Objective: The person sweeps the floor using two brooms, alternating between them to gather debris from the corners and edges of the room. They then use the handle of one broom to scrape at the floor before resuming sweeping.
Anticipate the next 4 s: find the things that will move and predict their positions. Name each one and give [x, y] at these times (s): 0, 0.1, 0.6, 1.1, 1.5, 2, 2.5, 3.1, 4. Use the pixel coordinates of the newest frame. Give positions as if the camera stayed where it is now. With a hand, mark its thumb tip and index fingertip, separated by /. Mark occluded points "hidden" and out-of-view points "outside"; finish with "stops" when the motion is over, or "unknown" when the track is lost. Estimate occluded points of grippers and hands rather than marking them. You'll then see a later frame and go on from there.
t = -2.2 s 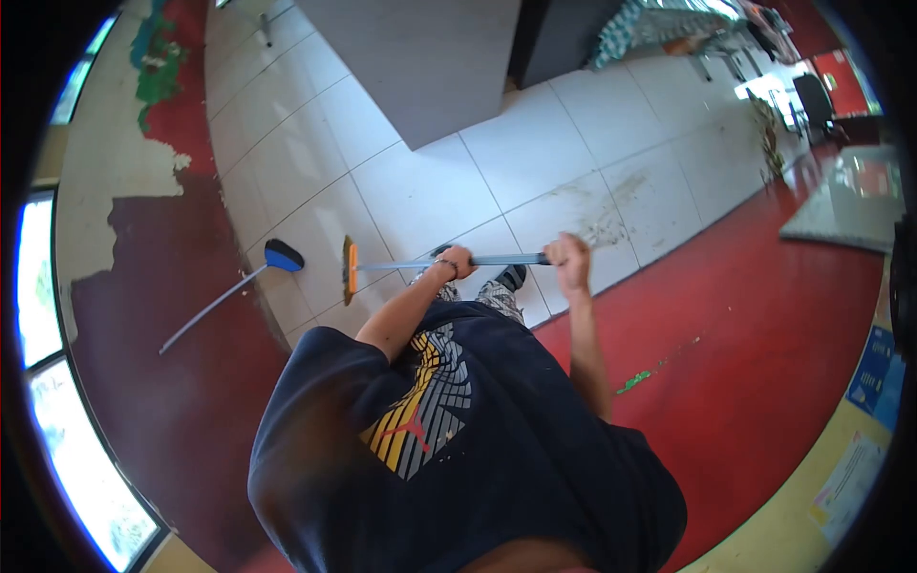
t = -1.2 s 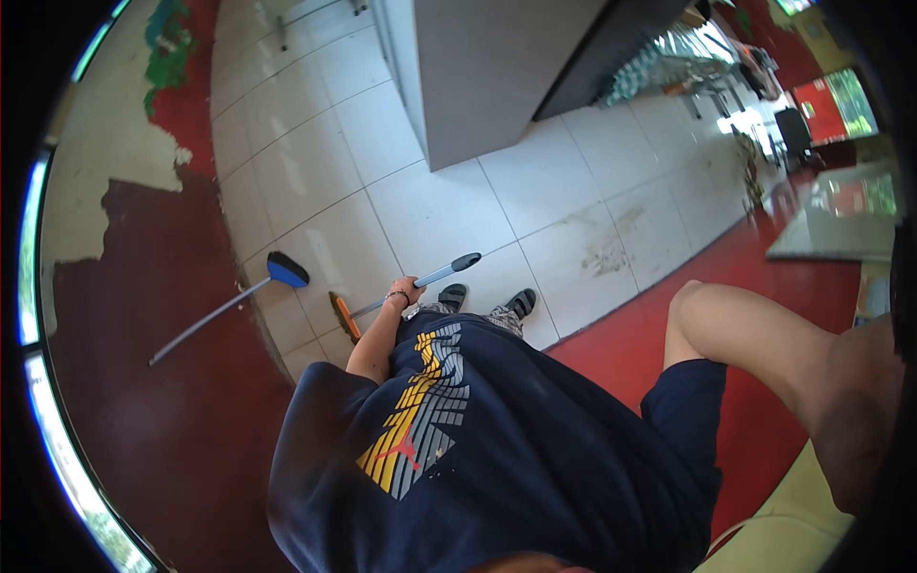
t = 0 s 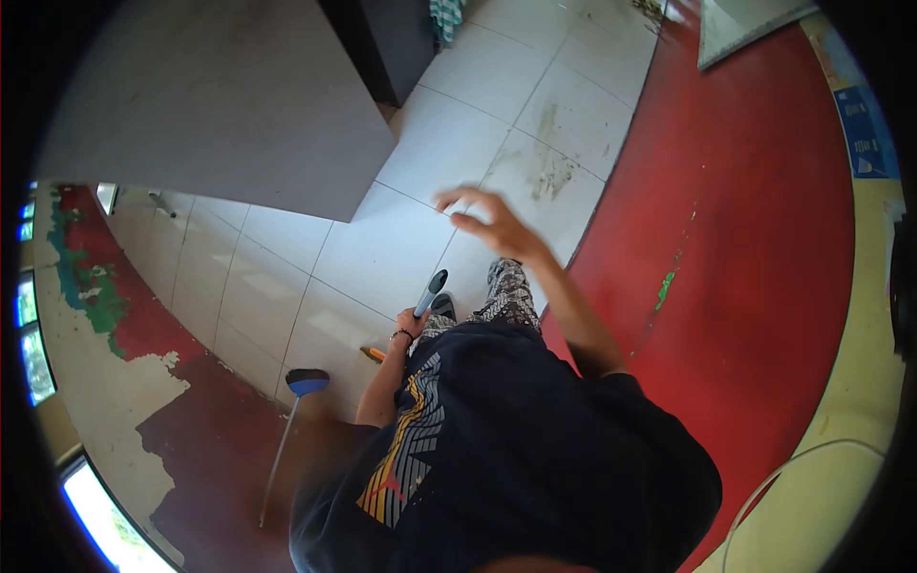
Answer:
orange broom with gray handle: [417, 312] [435, 289] [543, 188] [626, 111] [600, 102] [426, 130] [491, 57] [575, 93] [605, 116]
left hand: [431, 311]/[421, 316] [446, 289]/[437, 296] [559, 193]/[551, 189] [622, 136]/[613, 134] [598, 132]/[588, 133] [444, 156]/[439, 146] [530, 74]/[525, 71] [589, 123]/[580, 125] [610, 135]/[609, 129]
right hand: [454, 216]/[442, 208] [472, 199]/[452, 220] [604, 127]/[607, 149] [674, 102]/[678, 118] [703, 57]/[704, 78] [498, 55]/[497, 71] outside/[575, 12] [702, 65]/[701, 84] [681, 82]/[687, 99]

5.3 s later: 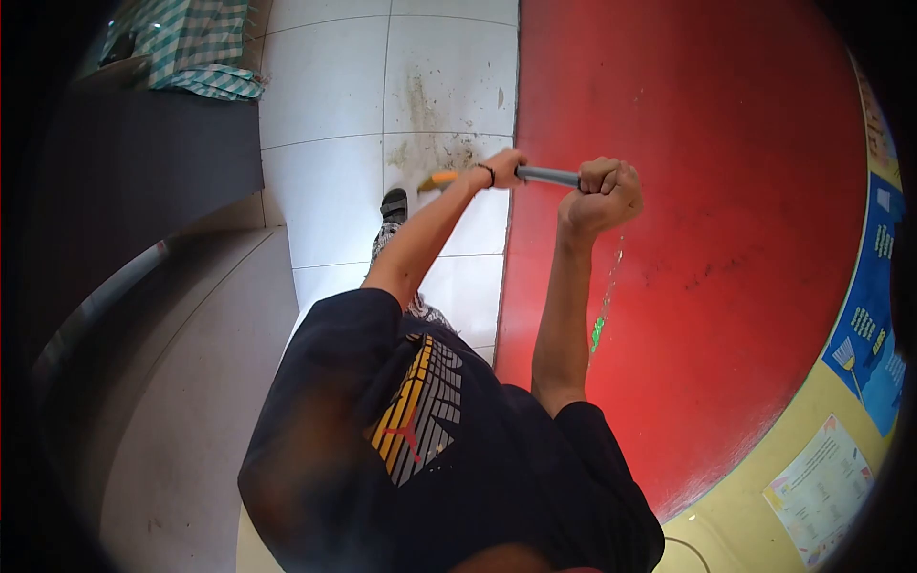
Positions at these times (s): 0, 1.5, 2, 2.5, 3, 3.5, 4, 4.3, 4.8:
orange broom with gray handle: [509, 172] [447, 191] [500, 84] [437, 130] [363, 177] [398, 50] outside [526, 53] [433, 82]
left hand: [521, 177]/[523, 176] [466, 172]/[457, 167] [527, 82]/[512, 83] [506, 155]/[489, 158] [392, 198]/[389, 198] [463, 69]/[464, 61] [575, 12]/[568, 2] [523, 71]/[512, 85] [456, 86]/[440, 74]
right hand: [623, 166]/[610, 196] [498, 82]/[519, 100] [633, 121]/[656, 123] [598, 34]/[598, 77] [343, 98]/[352, 114] outside outside/[744, 19] outside outside

